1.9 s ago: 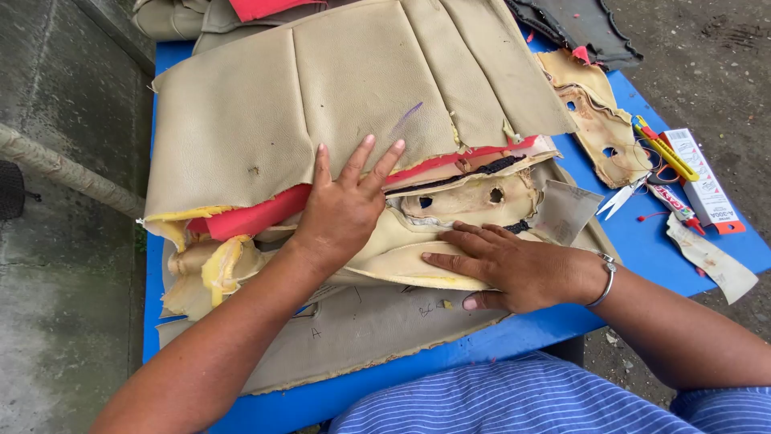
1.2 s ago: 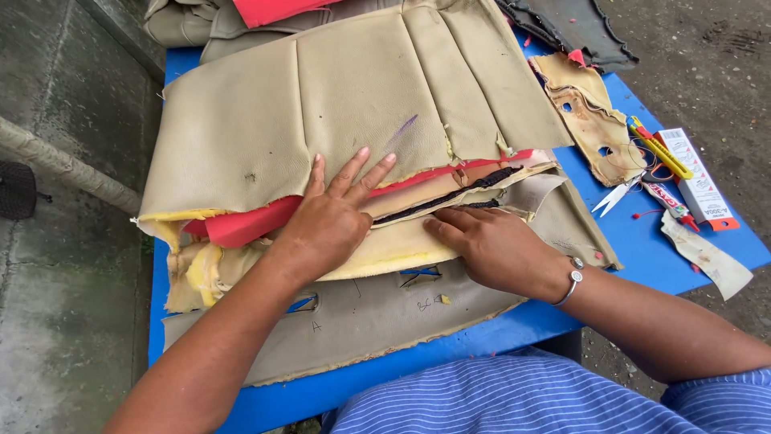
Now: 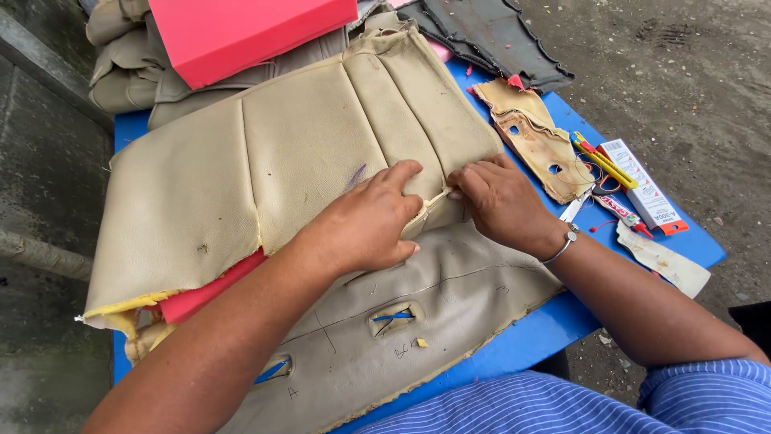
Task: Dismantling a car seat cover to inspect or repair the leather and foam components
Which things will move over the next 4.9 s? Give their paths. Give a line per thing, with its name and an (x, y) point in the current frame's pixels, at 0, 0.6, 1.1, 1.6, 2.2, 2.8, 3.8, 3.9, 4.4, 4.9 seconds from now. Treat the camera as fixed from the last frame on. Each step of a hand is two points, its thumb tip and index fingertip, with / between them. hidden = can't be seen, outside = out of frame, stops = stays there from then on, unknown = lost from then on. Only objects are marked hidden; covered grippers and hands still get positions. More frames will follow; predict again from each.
beige leather seat cover with red foam insert: (299, 169) (295, 168) (293, 166) (283, 168) (282, 163) (270, 170) (272, 158) (279, 157) (288, 156) (289, 145)
curved foam-backed beige leather side panel: (349, 259) (343, 259) (341, 265) (329, 265) (311, 256) (291, 269) (299, 270) (311, 264) (311, 251) (309, 256)
left hand: (412, 254)/(415, 216) (407, 196)/(404, 195) (337, 272)/(320, 237) (315, 264)/(302, 262) (251, 307)/(223, 282) (222, 269)/(217, 270) (243, 280)/(224, 240) (292, 275)/(243, 223) (297, 238)/(275, 216) (342, 211)/(326, 171)
right hand: (446, 189)/(455, 187) (447, 186)/(462, 185) (382, 188)/(389, 180) (365, 229)/(367, 218) (370, 193)/(379, 189) (260, 263)/(257, 234) (263, 231)/(272, 222) (266, 226)/(275, 220) (346, 199)/(353, 193) (360, 208)/(363, 192)

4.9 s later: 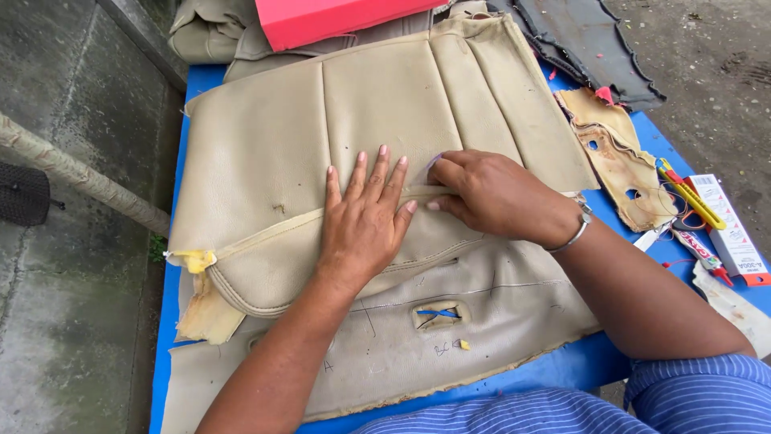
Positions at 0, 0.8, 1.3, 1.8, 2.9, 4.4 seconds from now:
beige leather seat cover with red foam insert: (376, 127) (376, 127) (373, 128) (375, 121) (376, 126) (367, 140)
left hand: (415, 203)/(404, 159) (415, 210)/(412, 162) (469, 201)/(460, 159) (466, 201)/(445, 183) (454, 198)/(446, 193) (337, 199)/(328, 199)
right hand: (433, 203)/(440, 187) (482, 201)/(493, 189) (492, 195)/(499, 176) (523, 189)/(531, 182) (487, 197)/(493, 185) (352, 214)/(344, 188)

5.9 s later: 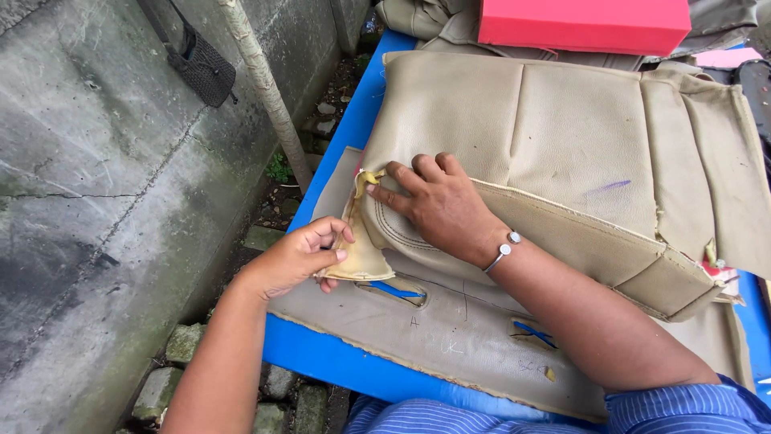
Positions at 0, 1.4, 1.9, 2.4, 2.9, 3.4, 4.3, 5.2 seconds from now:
beige leather seat cover with red foam insert: (560, 145) (563, 144) (565, 147) (575, 135) (575, 142) (577, 137) (570, 134) (578, 135)
curved foam-backed beige leather side panel: (530, 241) (525, 239) (512, 237) (515, 231) (522, 236) (524, 235) (521, 225) (530, 231)
left hand: (346, 255)/(352, 238) (419, 173)/(415, 140) (473, 206)/(474, 170) (510, 193)/(509, 150) (509, 203)/(508, 152) (507, 203)/(520, 175) (549, 238)/(560, 186) (609, 219)/(610, 209)
right hand: (400, 200)/(376, 189) (409, 178)/(417, 172) (552, 221)/(563, 206) (555, 193)/(565, 188) (630, 218)/(644, 224) (556, 230)/(574, 207) (585, 217)/(599, 198) (630, 238)/(646, 228)

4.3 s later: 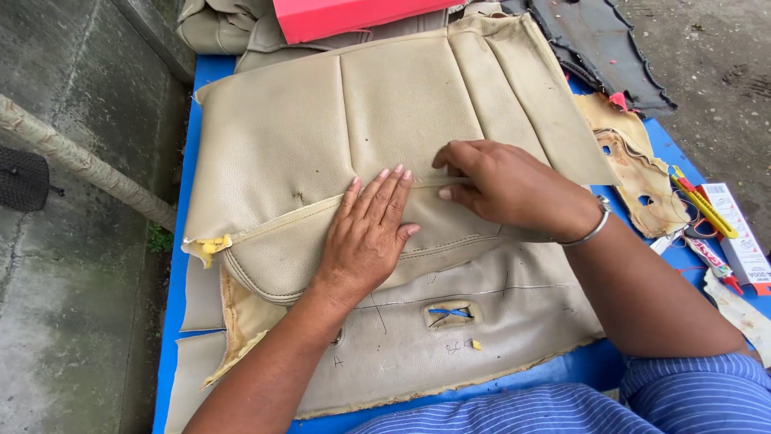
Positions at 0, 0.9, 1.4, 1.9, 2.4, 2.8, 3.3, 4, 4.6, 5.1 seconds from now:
curved foam-backed beige leather side panel: (392, 227) (399, 231) (397, 242) (401, 237) (401, 251) (402, 230) (409, 223) (414, 214) (411, 225) (420, 222)
left hand: (420, 229)/(408, 176) (459, 193)/(457, 182) (472, 204)/(463, 190) (467, 180)/(452, 184) (472, 212)/(459, 202) (463, 159)/(456, 160) (472, 153)/(454, 138) (471, 155)/(476, 128) (485, 158)/(472, 160) (450, 174)/(417, 176)
right hand: (443, 195)/(448, 172) (485, 200)/(495, 185) (491, 194)/(482, 199) (477, 197)/(487, 185) (486, 205)/(483, 195) (490, 165)/(493, 165) (480, 149)/(470, 158) (476, 150)/(482, 154) (515, 173)/(514, 157) (512, 170)/(518, 163)

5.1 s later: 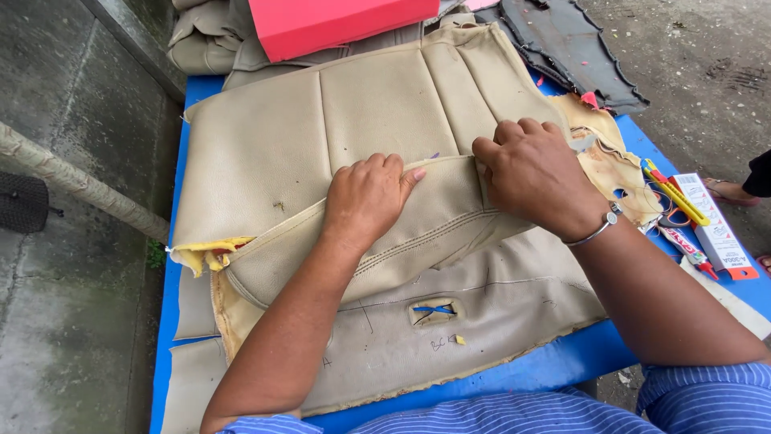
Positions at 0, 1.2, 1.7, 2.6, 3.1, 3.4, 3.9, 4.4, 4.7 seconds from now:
curved foam-backed beige leather side panel: (398, 219) (381, 240) (381, 236) (395, 271) (382, 250) (370, 247) (367, 290) (383, 274) (371, 299)
left hand: (423, 172)/(393, 176) (355, 242)/(339, 194) (321, 225)/(309, 218) (246, 329)/(204, 301) (229, 356)/(220, 322) (201, 331)/(200, 284) (289, 276)/(260, 232) (337, 317)/(321, 260) (332, 309)/(320, 274)
right hand: (482, 166)/(488, 159) (389, 210)/(391, 188) (356, 225)/(346, 196) (339, 275)/(335, 251) (287, 257)/(288, 239) (273, 239)/(240, 200) (306, 282)/(273, 249) (450, 269)/(449, 228) (481, 266)/(467, 270)

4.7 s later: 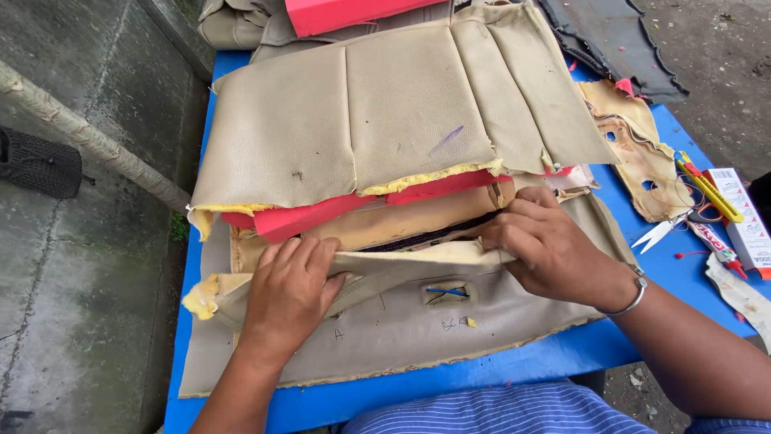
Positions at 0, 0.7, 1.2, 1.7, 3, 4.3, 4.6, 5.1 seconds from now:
beige leather seat cover with red foam insert: (395, 115) (392, 115) (389, 94) (382, 92) (390, 120) (388, 117) (391, 116) (395, 119)
curved foam-backed beige leather side panel: (385, 271) (399, 328) (394, 308) (379, 257) (410, 273) (403, 212) (407, 209) (414, 206)
left hand: (346, 280)/(337, 244) (376, 245)/(384, 238) (363, 194)/(370, 195) (371, 194)/(364, 196) (444, 202)/(470, 163) (439, 160)/(437, 169) (447, 181)/(437, 177) (445, 183)/(435, 173)
right hand: (497, 245)/(483, 248) (461, 407)/(423, 330) (470, 390)/(421, 305) (435, 256)/(417, 222) (499, 292)/(484, 255) (459, 171)/(464, 172) (471, 193)/(481, 169) (506, 160)/(515, 160)

